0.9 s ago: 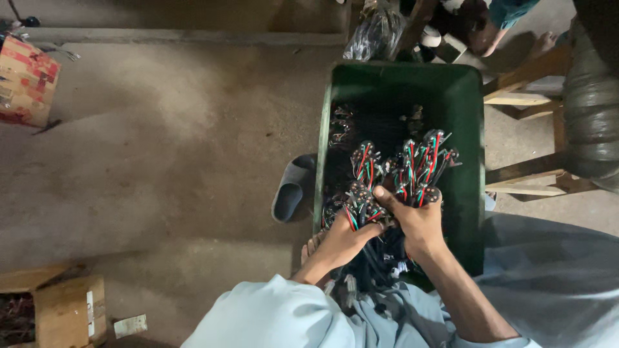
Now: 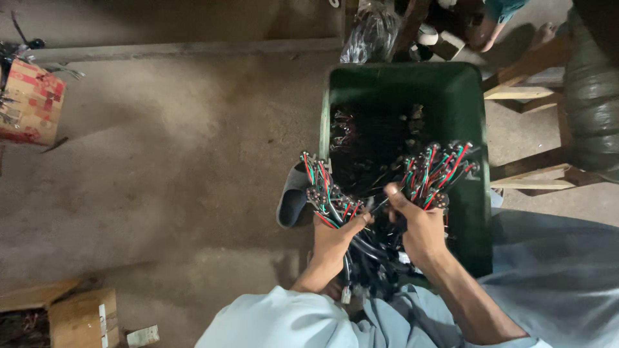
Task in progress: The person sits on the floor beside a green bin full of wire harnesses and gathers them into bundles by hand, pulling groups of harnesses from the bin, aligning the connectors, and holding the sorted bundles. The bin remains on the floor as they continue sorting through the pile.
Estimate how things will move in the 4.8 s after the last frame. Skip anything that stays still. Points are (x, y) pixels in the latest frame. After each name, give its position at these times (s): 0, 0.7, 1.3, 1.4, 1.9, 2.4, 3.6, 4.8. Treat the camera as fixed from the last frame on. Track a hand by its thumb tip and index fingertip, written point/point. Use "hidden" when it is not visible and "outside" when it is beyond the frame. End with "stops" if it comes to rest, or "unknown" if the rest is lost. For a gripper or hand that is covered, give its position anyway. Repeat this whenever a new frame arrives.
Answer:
bundle of black wire harnesses: (340, 220) (286, 210) (329, 216) (328, 220) (327, 215) (335, 213) (323, 227) (338, 209)
bundle of black wire harnesses: (426, 198) (523, 197) (448, 204) (481, 195) (383, 212) (419, 201) (445, 197) (401, 208)
left hand: (366, 217)/(358, 206) (294, 192)/(287, 187) (340, 202)/(333, 197) (341, 212)/(337, 202) (354, 211)/(350, 199) (359, 216)/(354, 202) (322, 207)/(329, 198) (365, 207)/(356, 194)
right hand: (391, 191)/(395, 188) outside/(609, 196) (450, 165)/(447, 182) (465, 168)/(469, 174) (362, 230)/(371, 216) (391, 206)/(391, 202) (419, 189)/(429, 187) (369, 225)/(371, 211)

